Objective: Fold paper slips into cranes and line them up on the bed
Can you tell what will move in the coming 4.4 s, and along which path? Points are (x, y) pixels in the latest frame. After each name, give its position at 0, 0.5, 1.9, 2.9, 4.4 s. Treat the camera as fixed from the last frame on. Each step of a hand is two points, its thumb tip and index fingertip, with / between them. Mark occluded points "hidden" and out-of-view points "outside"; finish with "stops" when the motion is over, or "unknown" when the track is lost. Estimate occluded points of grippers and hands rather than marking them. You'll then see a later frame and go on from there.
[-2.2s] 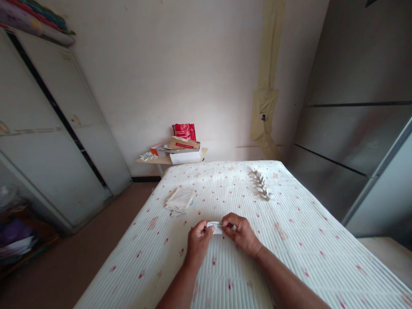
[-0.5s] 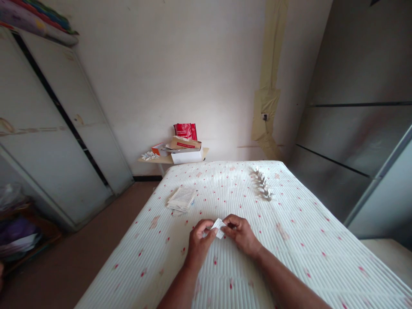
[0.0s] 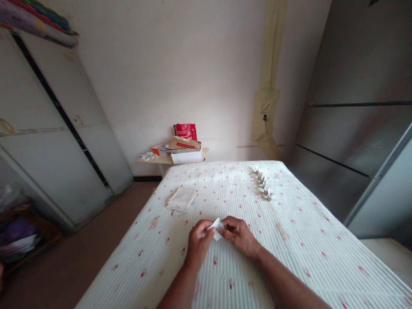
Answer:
small white folded paper slip: (217, 228) (215, 233) (209, 239) (206, 236) (210, 237)
left hand: (214, 229)/(215, 229) (214, 228)/(212, 231) (200, 242)/(207, 242) (200, 243)/(204, 234) (201, 247)/(213, 245)
right hand: (222, 229)/(219, 231) (226, 235)/(221, 230) (217, 244)/(212, 247) (214, 234)/(212, 239) (221, 235)/(216, 237)

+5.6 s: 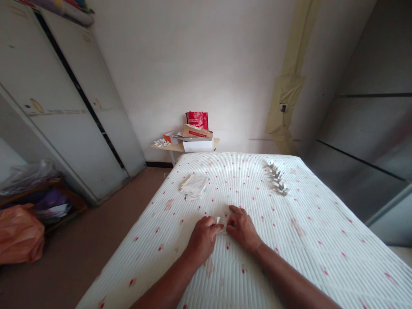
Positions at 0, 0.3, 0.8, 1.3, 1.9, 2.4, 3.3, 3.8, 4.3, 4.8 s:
small white folded paper slip: (221, 223) (222, 223) (222, 223) (222, 223) (222, 225) (221, 225) (225, 225) (227, 228) (232, 239) (229, 237)
left hand: (215, 230)/(226, 229) (220, 229)/(226, 230) (221, 230)/(225, 230) (218, 230)/(226, 230) (213, 233)/(219, 239) (212, 233)/(220, 239) (214, 229)/(225, 225) (218, 225)/(226, 227) (227, 237)/(229, 242) (224, 237)/(228, 242)
right hand: (231, 226)/(228, 228) (231, 227)/(228, 229) (230, 225)/(227, 225) (232, 226)/(228, 224) (231, 227)/(227, 227) (228, 226)/(228, 224) (235, 232)/(231, 233) (238, 233)/(230, 232) (242, 243)/(232, 241) (236, 235)/(233, 240)

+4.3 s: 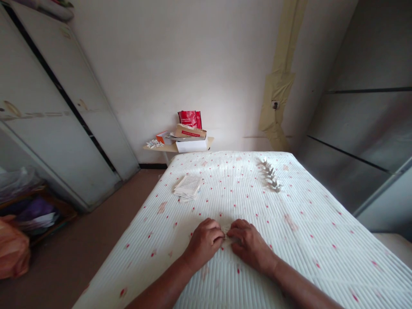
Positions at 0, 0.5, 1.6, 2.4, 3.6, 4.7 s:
right hand: (237, 243)/(227, 241) (230, 235)/(228, 240) (232, 234)/(230, 239) (233, 234)/(230, 240) (233, 232)/(229, 237) (234, 236)/(229, 231)

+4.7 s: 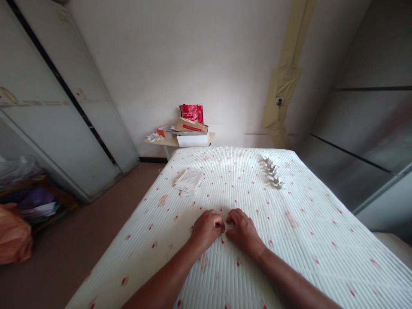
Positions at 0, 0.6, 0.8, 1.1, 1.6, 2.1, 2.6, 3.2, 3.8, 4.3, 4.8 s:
small white folded paper slip: (227, 227) (230, 229) (229, 228) (229, 228) (229, 229) (227, 225) (227, 224) (225, 218) (225, 225) (226, 227) (224, 228)
left hand: (220, 227)/(223, 230) (219, 228)/(223, 231) (219, 228)/(223, 231) (219, 228)/(224, 230) (220, 228)/(224, 231) (221, 228)/(224, 222) (220, 227)/(223, 222) (217, 220)/(221, 220) (219, 233)/(222, 238) (220, 244)/(227, 242) (220, 244)/(225, 246)
right hand: (234, 231)/(229, 225) (243, 228)/(237, 227) (241, 226)/(237, 228) (240, 227)/(236, 232) (240, 229)/(232, 227) (233, 230)/(227, 220) (236, 229)/(227, 222) (234, 220)/(231, 223) (227, 230)/(230, 235) (235, 236)/(231, 240) (233, 231)/(230, 233)

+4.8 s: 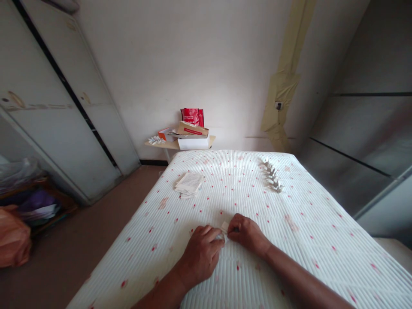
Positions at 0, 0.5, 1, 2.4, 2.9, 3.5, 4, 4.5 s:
left hand: (220, 248)/(225, 249) (219, 249)/(226, 246) (219, 249)/(228, 245) (221, 238)/(224, 240) (218, 242)/(225, 240) (219, 237)/(224, 242) (218, 234)/(221, 243) (220, 235)/(223, 239)
right hand: (233, 234)/(229, 237) (233, 234)/(229, 235) (238, 232)/(233, 232) (243, 230)/(229, 228) (233, 236)/(230, 240) (233, 230)/(232, 237) (235, 228)/(232, 233) (235, 228)/(233, 232)

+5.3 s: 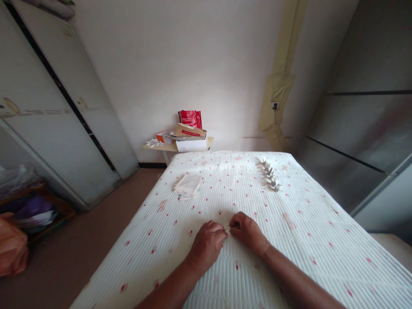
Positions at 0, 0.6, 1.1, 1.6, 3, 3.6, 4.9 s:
left hand: (222, 236)/(229, 240) (222, 237)/(229, 241) (218, 246)/(224, 247) (218, 245)/(223, 246) (221, 241)/(225, 235) (221, 233)/(223, 234) (222, 237)/(228, 227)

